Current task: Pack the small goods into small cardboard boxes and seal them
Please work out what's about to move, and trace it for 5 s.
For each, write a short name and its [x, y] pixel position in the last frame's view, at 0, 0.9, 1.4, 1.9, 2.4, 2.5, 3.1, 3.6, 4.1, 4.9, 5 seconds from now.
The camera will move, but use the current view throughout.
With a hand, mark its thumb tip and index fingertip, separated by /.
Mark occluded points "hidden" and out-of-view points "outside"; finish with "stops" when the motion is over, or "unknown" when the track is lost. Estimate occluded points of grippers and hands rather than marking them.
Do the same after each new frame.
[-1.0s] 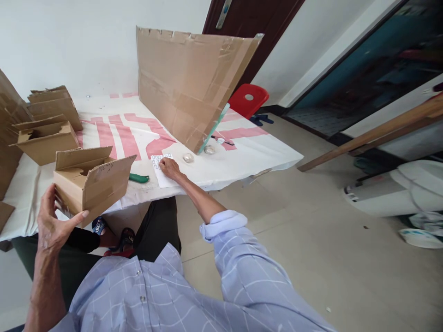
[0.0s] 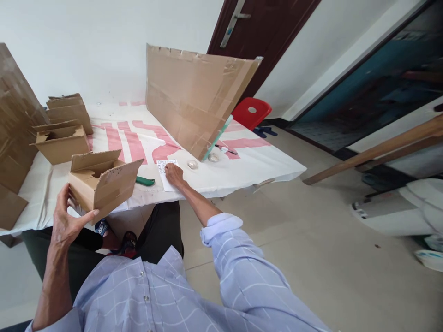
open small cardboard box: [102, 186] [100, 197] [102, 199] [105, 201] stops
left hand: [98, 208]/[71, 182] [92, 225]/[72, 192] [96, 226]/[74, 192] [99, 227]/[75, 192] stops
right hand: [167, 169]/[164, 171] [125, 189]/[126, 190] [121, 193]/[124, 201] [124, 205]/[126, 211] [120, 205]/[117, 205] [119, 205]/[116, 203] [118, 198]/[117, 195] [119, 198]/[120, 198] [119, 197]/[121, 200] stops

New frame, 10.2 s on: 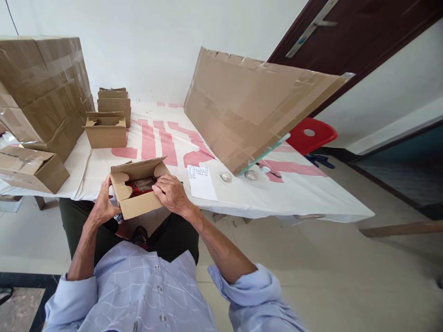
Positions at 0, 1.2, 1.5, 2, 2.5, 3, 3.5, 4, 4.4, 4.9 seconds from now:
open small cardboard box: [140, 186] [140, 186] [140, 187] [142, 187] [143, 195] [145, 192] [145, 184] [125, 174] [127, 182] [127, 182]
red snack packet: [141, 186] [141, 186] [141, 186] [141, 186] [141, 186] [142, 192] [138, 178] [151, 160] [143, 185] [136, 147]
left hand: [129, 207]/[114, 172] [128, 207]/[114, 172] [129, 207]/[114, 173] [129, 209]/[115, 173] [127, 213]/[112, 176] [128, 213]/[115, 176] [124, 205]/[112, 171] [110, 179]/[99, 155] [96, 191]/[118, 160] [115, 156]/[110, 149]
right hand: [151, 186]/[153, 194] [152, 185]/[153, 194] [154, 183]/[151, 190] [150, 190]/[147, 187] [148, 201]/[150, 209] [149, 193]/[147, 192] [149, 163]/[153, 172] [155, 152]/[164, 158] [148, 175]/[157, 180] [175, 144]/[155, 145]

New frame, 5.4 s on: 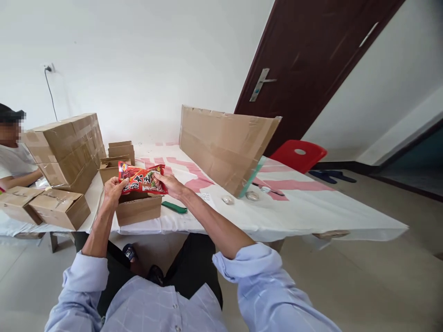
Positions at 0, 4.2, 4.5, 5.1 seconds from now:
open small cardboard box: [138, 207] [113, 179] [108, 179] [109, 172]
red snack packet: [141, 180] [122, 161] hidden hidden
right hand: [150, 172]/[157, 181] [133, 179]/[133, 171] [130, 191]/[132, 182] [134, 203]/[134, 195]

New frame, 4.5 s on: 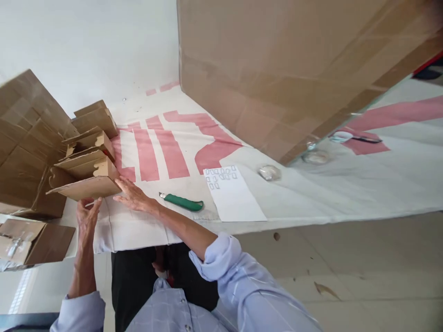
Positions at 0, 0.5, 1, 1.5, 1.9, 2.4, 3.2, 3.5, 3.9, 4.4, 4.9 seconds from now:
open small cardboard box: [86, 178] [85, 168] [84, 159] [90, 154] [99, 159] stops
taped small cardboard box: [35, 243] [35, 243] [35, 243] [35, 243] [35, 243] [35, 243] [35, 243] [35, 243] [35, 243] [35, 243] [46, 250]
right hand: [113, 197]/[113, 181] [124, 207]/[121, 196] [125, 204]/[126, 199] [125, 202]/[126, 197] [207, 208]/[206, 194] [208, 205]/[206, 193] [207, 205]/[208, 192] [213, 205]/[209, 192] [257, 190]/[262, 187] [225, 217]/[232, 214] [204, 223]/[206, 210]

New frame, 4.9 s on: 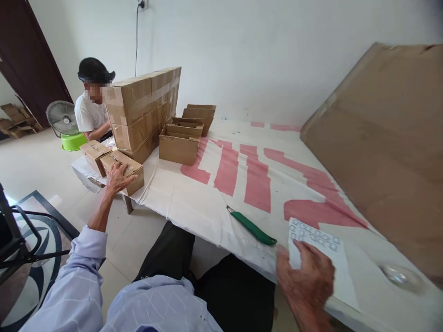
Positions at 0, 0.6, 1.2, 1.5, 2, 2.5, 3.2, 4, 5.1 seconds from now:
taped small cardboard box: [123, 172] [153, 183] [181, 198] [183, 201] [185, 202] stops
green utility knife: [252, 227] [252, 227] [252, 227] [252, 227] [252, 227] [242, 213] [220, 201] [231, 189] [278, 185]
left hand: [136, 176]/[130, 166] [140, 173]/[134, 168] [164, 191]/[156, 180] [164, 194]/[156, 185] [164, 198]/[155, 189] [163, 199]/[155, 188] [165, 199]/[157, 189] [168, 205]/[158, 187] [168, 205]/[166, 183]
right hand: [275, 243]/[281, 237] [209, 206]/[208, 195] [212, 209]/[211, 194] [213, 211]/[216, 196] [205, 213]/[217, 198] [240, 218]/[243, 216] [217, 201]/[220, 208] [219, 191]/[241, 195] [269, 184]/[269, 190]

